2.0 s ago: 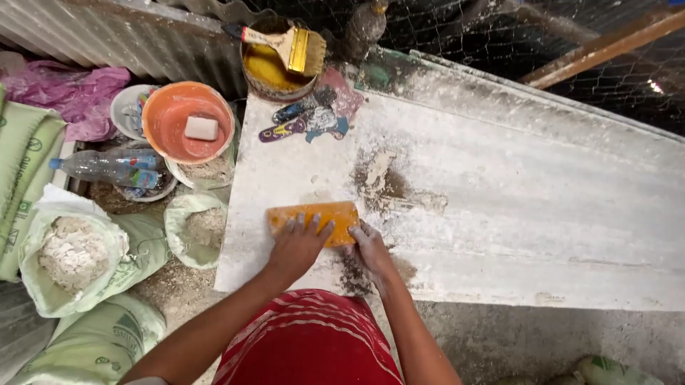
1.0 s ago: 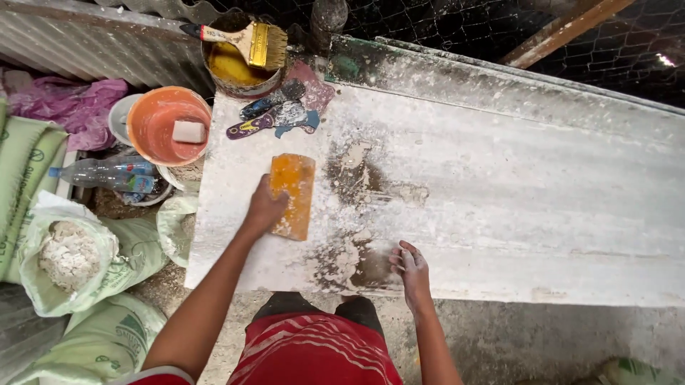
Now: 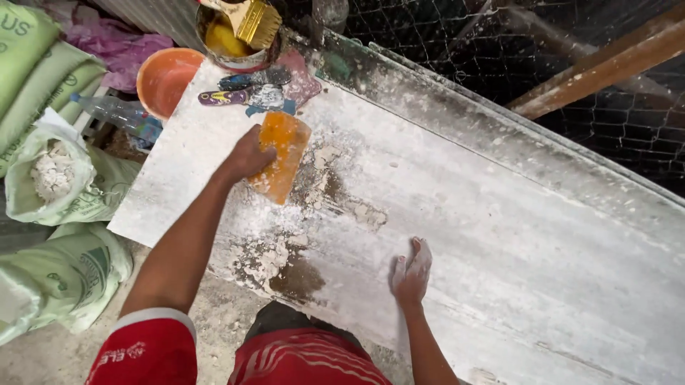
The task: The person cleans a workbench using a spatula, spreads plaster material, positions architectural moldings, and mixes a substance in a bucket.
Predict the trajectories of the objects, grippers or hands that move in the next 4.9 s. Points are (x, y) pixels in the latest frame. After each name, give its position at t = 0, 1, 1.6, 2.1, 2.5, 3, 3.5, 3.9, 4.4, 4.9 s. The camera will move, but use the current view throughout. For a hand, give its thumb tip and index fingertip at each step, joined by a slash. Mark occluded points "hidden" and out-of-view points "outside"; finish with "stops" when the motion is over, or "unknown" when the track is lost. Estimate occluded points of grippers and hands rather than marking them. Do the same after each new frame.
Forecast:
orange plastic scraper: (280, 156) (334, 170) (279, 248) (262, 246) (238, 245) (338, 283) (397, 321) (312, 200) (340, 225) (510, 333)
left hand: (283, 155)/(272, 136) (325, 171)/(323, 162) (282, 246)/(272, 226) (261, 239)/(261, 223) (232, 240)/(233, 235) (347, 286)/(338, 257) (393, 318)/(396, 296) (311, 193)/(315, 192) (345, 227)/(343, 192) (521, 334)/(519, 309)
right hand: (403, 257)/(414, 241) (404, 254)/(415, 240) (374, 296)/(385, 279) outside/(433, 372) outside outside outside/(419, 380) outside outside/(468, 379) (543, 377)/(540, 360)

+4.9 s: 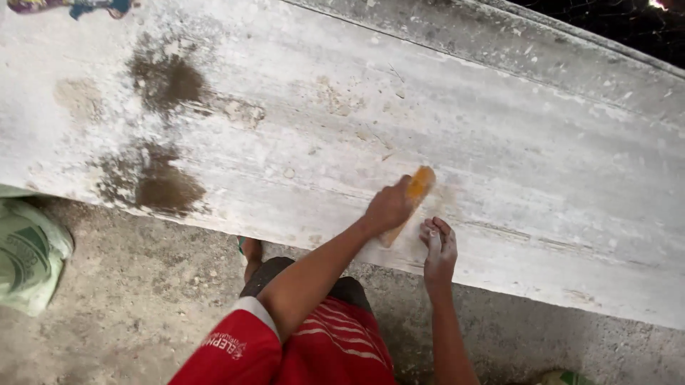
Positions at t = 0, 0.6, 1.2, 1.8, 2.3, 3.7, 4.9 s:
orange plastic scraper: (409, 203) (339, 227) (150, 142) (438, 162) (323, 65) (424, 225) (559, 258)
left hand: (418, 201)/(417, 179) (337, 222)/(332, 211) (143, 146)/(117, 133) (446, 158)/(447, 132) (325, 50)/(318, 39) (425, 224)/(410, 211) (557, 255)/(556, 235)
right hand: (434, 233)/(435, 221) (445, 260)/(442, 249) (459, 249)/(463, 237) (445, 219)/(450, 207) (521, 297)/(526, 290) (633, 329)/(639, 316) (599, 328)/(603, 311)

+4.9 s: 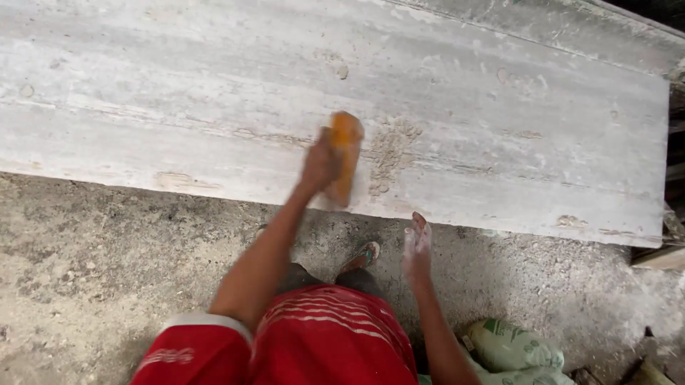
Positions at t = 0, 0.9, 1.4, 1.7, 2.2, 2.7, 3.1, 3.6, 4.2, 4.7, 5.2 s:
orange plastic scraper: (344, 157) (327, 186) (323, 182) (306, 159) (323, 183) (365, 181) (306, 140) (323, 100) (472, 114) (363, 50) (481, 91)
left hand: (344, 155)/(331, 130) (333, 177)/(311, 170) (323, 179)/(311, 173) (311, 159)/(294, 146) (321, 180)/(313, 174) (375, 170)/(359, 173) (312, 136)/(295, 134) (311, 99)/(310, 95) (475, 111)/(468, 92) (370, 55)/(365, 44) (479, 86)/(475, 78)
right hand: (408, 231)/(416, 216) (496, 215)/(495, 205) (465, 196)/(465, 185) (454, 194)/(456, 183) (463, 199)/(463, 190) (446, 192)/(445, 182) (472, 197)/(473, 185) (464, 174)/(475, 162) (462, 171)/(473, 158) (461, 167)/(471, 153) (552, 180)/(558, 162)

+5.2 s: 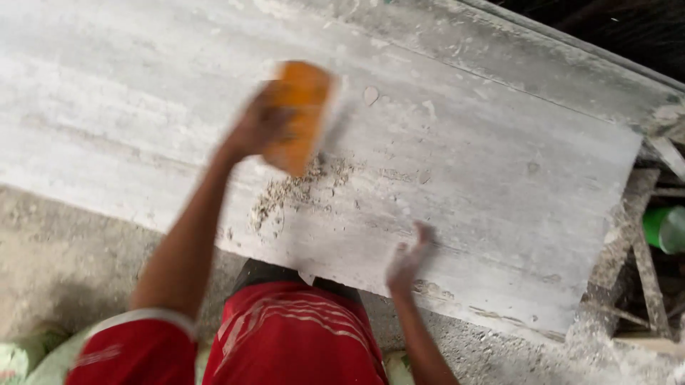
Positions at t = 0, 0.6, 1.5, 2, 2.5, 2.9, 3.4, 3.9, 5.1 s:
orange plastic scraper: (300, 117) (371, 189) (192, 211) (201, 205) (349, 271) (286, 249) (373, 273) (417, 290) (524, 310)
left hand: (292, 110)/(295, 99) (366, 185)/(362, 167) (184, 213)/(180, 205) (193, 203)/(196, 191) (344, 268)/(340, 250) (280, 243)/(273, 237) (373, 270)/(362, 259) (425, 288)/(409, 274) (519, 317)/(509, 305)
right hand: (403, 241)/(416, 221) (427, 253)/(440, 234) (435, 313)/(450, 299) (404, 321)/(413, 305) (397, 329)/(398, 315) (418, 344)/(420, 329) (481, 344)/(469, 332) (574, 362)/(560, 346) (578, 354)/(566, 336)

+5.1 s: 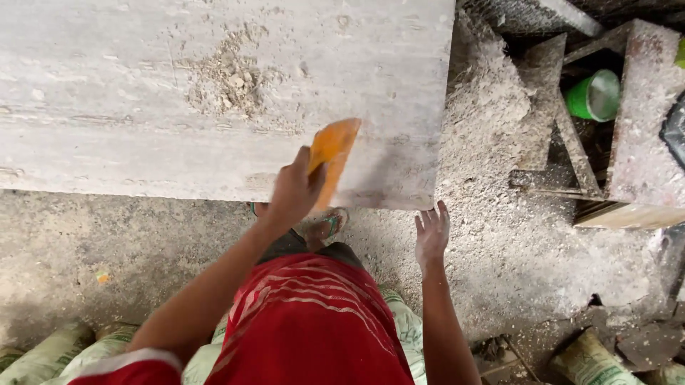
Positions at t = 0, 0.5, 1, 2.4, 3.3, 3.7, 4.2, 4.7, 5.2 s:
orange plastic scraper: (332, 160) (330, 199) (408, 203) (102, 149) (197, 77) outside outside outside outside
left hand: (326, 168)/(318, 160) (332, 214)/(336, 217) (411, 214)/(409, 217) (90, 143)/(81, 141) (190, 66)/(180, 54) outside outside outside outside
right hand: (446, 210)/(441, 200) (448, 216)/(436, 205) (450, 231)/(437, 221) (364, 157)/(374, 140) (337, 145)/(353, 124) (334, 139)/(353, 121) stops

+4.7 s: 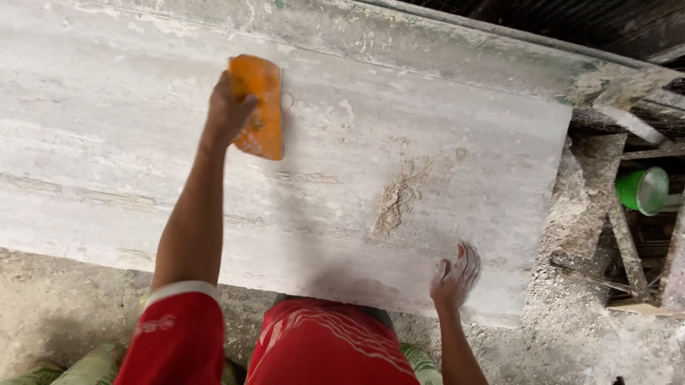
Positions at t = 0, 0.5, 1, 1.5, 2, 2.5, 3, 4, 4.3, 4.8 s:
orange plastic scraper: (257, 107) (233, 110) (229, 106) (230, 103) (293, 145) (390, 191) (471, 169) (444, 208) (445, 193) (450, 243)
left hand: (254, 97)/(243, 84) (227, 103)/(220, 95) (228, 97)/(219, 87) (237, 99)/(227, 86) (294, 143)/(289, 123) (393, 185)/(381, 161) (477, 163)/(481, 136) (446, 205)/(431, 190) (444, 189)/(433, 173) (452, 239)/(439, 227)
right hand: (444, 260)/(461, 245) (442, 263)/(459, 248) (442, 261)/(461, 245) (443, 259)/(461, 244) (445, 259)/(463, 244) (445, 259)/(464, 245) (448, 258)/(467, 245) (543, 268)/(560, 253) (539, 267)/(553, 251) (551, 268)/(560, 251)

